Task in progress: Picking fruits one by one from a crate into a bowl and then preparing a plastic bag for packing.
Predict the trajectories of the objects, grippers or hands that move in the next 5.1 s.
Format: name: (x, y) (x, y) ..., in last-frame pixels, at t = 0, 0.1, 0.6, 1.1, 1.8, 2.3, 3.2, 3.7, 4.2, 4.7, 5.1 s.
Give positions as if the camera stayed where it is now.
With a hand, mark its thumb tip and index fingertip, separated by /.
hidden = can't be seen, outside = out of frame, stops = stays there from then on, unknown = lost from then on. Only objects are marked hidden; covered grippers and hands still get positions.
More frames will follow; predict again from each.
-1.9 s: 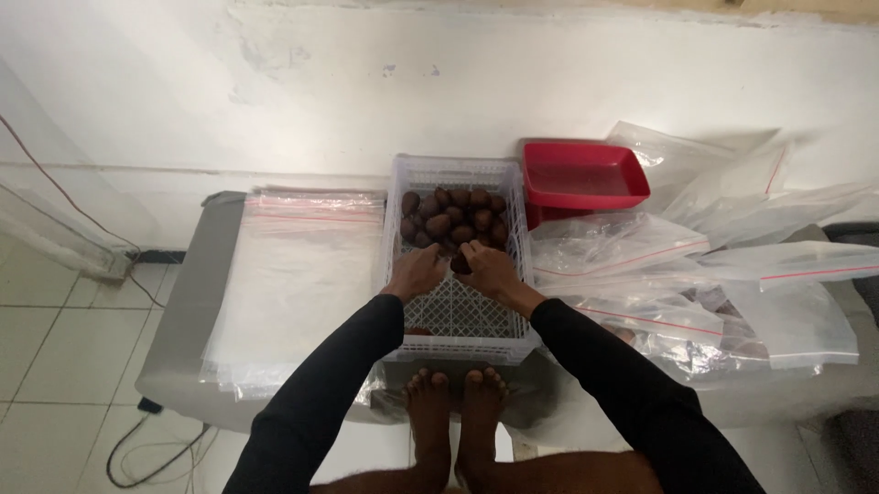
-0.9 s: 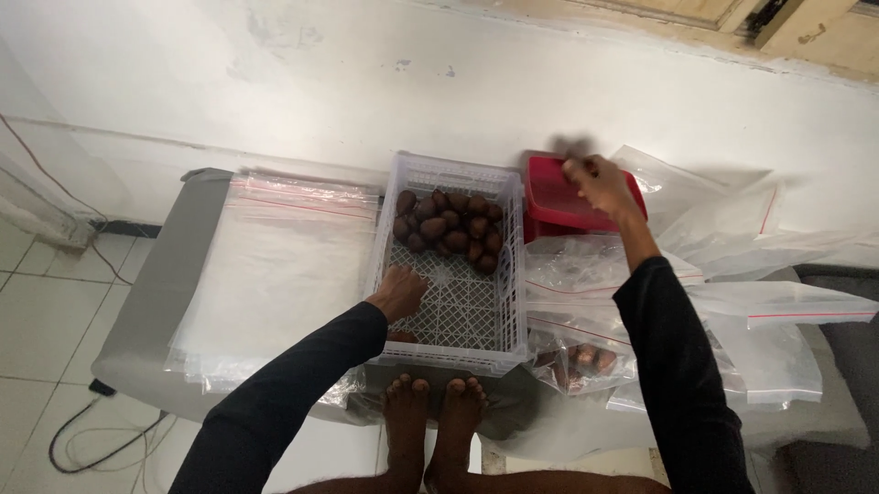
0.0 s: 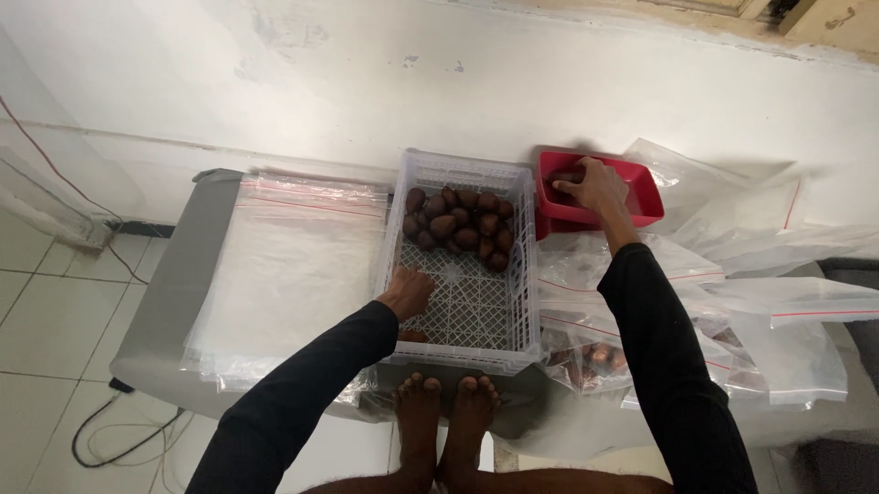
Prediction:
brown snake fruit: (497, 261) (497, 261) (497, 261) hidden hidden hidden (610, 182) (599, 186) (596, 186) stops
right hand: (552, 186)/(572, 167) (553, 185)/(573, 167) (545, 147)/(551, 138) (488, 257)/(489, 264) (490, 257)/(496, 263) (494, 263)/(493, 264) (602, 195)/(618, 177) (598, 201)/(598, 175) (595, 196)/(595, 172) (597, 192)/(602, 173) (590, 190)/(597, 169)

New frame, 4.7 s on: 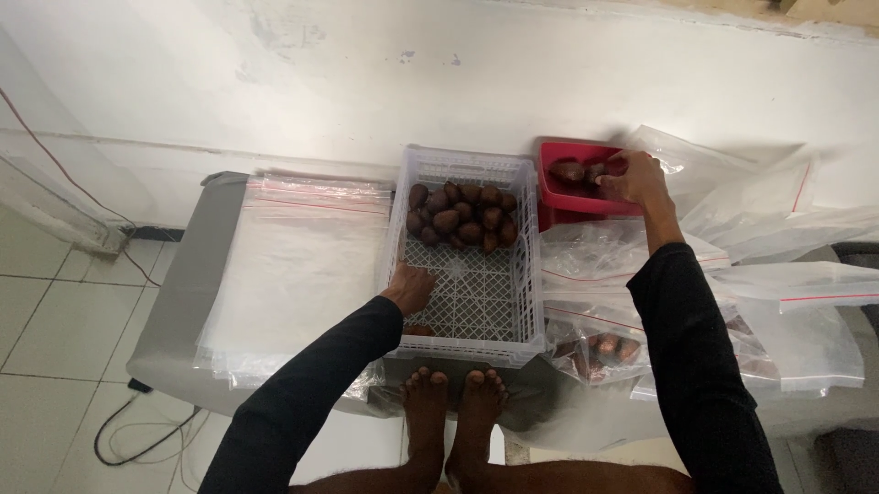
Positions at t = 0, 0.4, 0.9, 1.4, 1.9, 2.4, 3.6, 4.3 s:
right hand: (600, 178)/(605, 160) (592, 176)/(599, 156) (565, 140)/(575, 136) (487, 296)/(491, 294) (481, 236)/(482, 229) (486, 217)/(484, 214) (489, 223)/(482, 208) (481, 230)/(483, 212)

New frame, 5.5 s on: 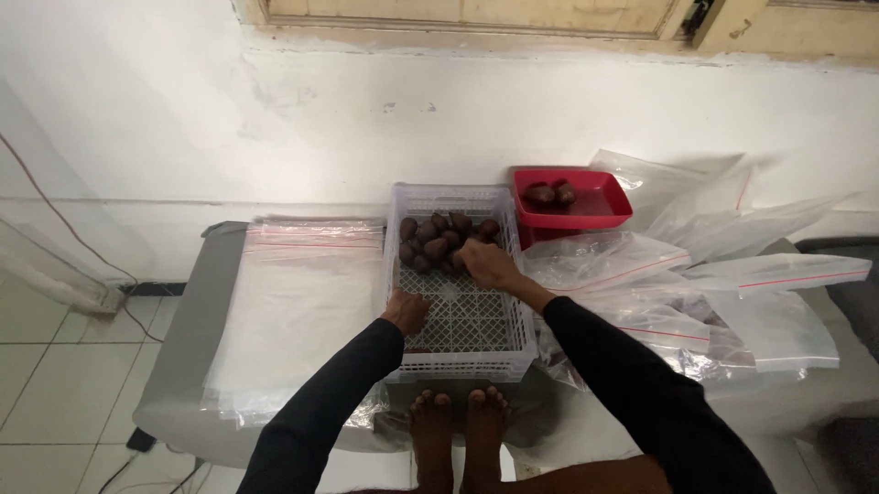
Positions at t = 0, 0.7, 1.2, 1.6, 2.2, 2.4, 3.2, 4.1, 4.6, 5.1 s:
brown snake fruit: (471, 248) (595, 156) (595, 186) (588, 191) (588, 193) (589, 193) (581, 192) stops
right hand: (463, 254)/(466, 263) (602, 146)/(613, 150) (588, 196)/(597, 176) (592, 200)/(595, 181) (598, 189)/(600, 180) (605, 191)/(608, 185) (522, 168)/(518, 155) (485, 251)/(485, 258) (470, 246)/(470, 255) (470, 275)/(464, 263)

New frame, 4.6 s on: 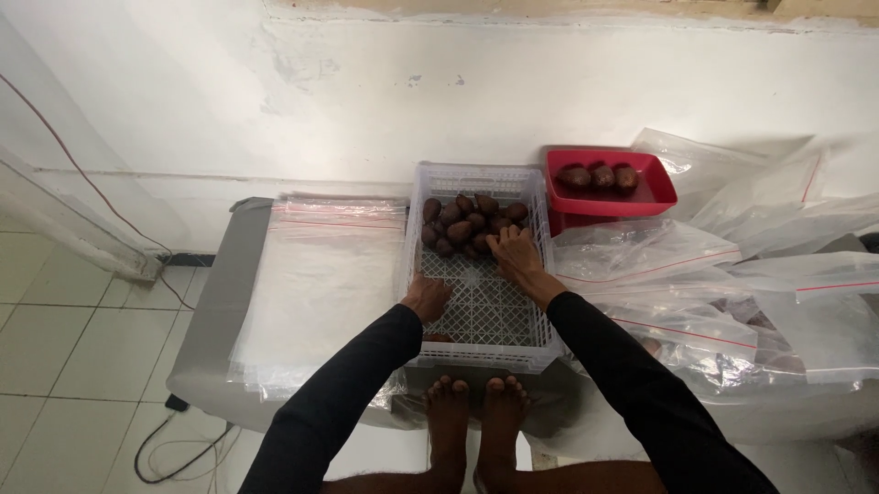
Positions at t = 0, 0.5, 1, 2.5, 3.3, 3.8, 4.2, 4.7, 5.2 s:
brown snake fruit: hidden hidden hidden (478, 256) (471, 241) (573, 120) (618, 142) (601, 177) (582, 189)
right hand: (499, 233)/(499, 242) (498, 262)/(492, 249) (489, 270)/(485, 251) (471, 267)/(483, 252) (479, 239)/(456, 235) (545, 119)/(566, 113) (603, 132)/(627, 150) (582, 181)/(604, 178) (571, 190)/(588, 192)

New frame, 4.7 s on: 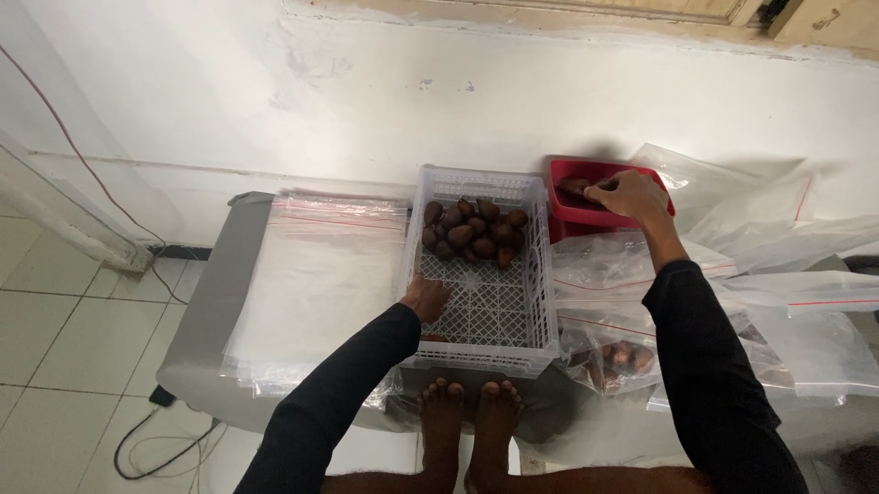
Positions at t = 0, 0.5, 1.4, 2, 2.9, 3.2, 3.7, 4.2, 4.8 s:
brown snake fruit: (602, 189) (583, 200) stops
brown snake fruit: hidden hidden hidden hidden hidden (501, 229) (528, 167) (629, 159) (613, 200)
right hand: (584, 192)/(605, 191) (573, 201)/(588, 203) (599, 180)/(607, 184) (499, 236)/(494, 224) (498, 226)/(500, 230) (493, 231)/(498, 227) (532, 184)/(532, 155) (622, 177)/(643, 153) (610, 205)/(613, 195)

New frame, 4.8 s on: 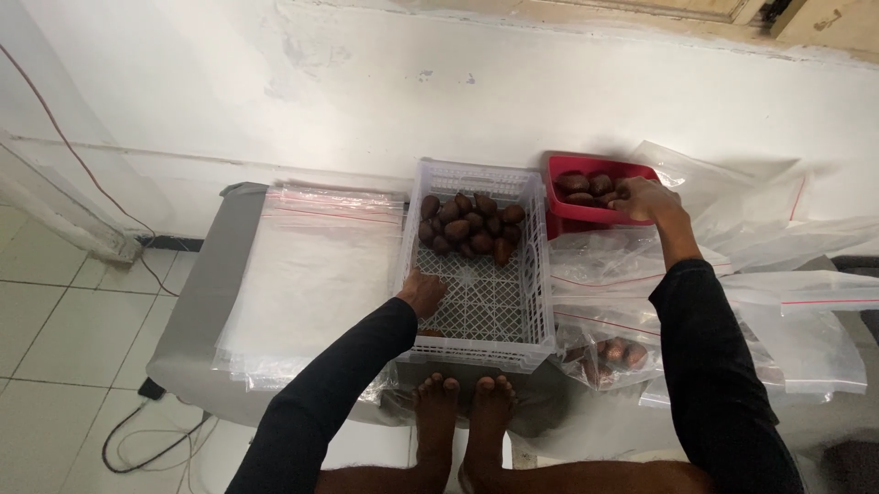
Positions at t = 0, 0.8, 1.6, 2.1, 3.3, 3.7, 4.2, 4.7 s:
brown snake fruit: hidden hidden hidden (469, 249) (469, 248) (548, 153) (637, 162) (629, 197)
right hand: (608, 203)/(611, 194) (599, 201)/(605, 194) (513, 190)/(516, 183) (485, 255)/(468, 239) (464, 257)/(479, 246) (558, 129)/(543, 155) (628, 165)/(644, 147) (625, 207)/(632, 190)

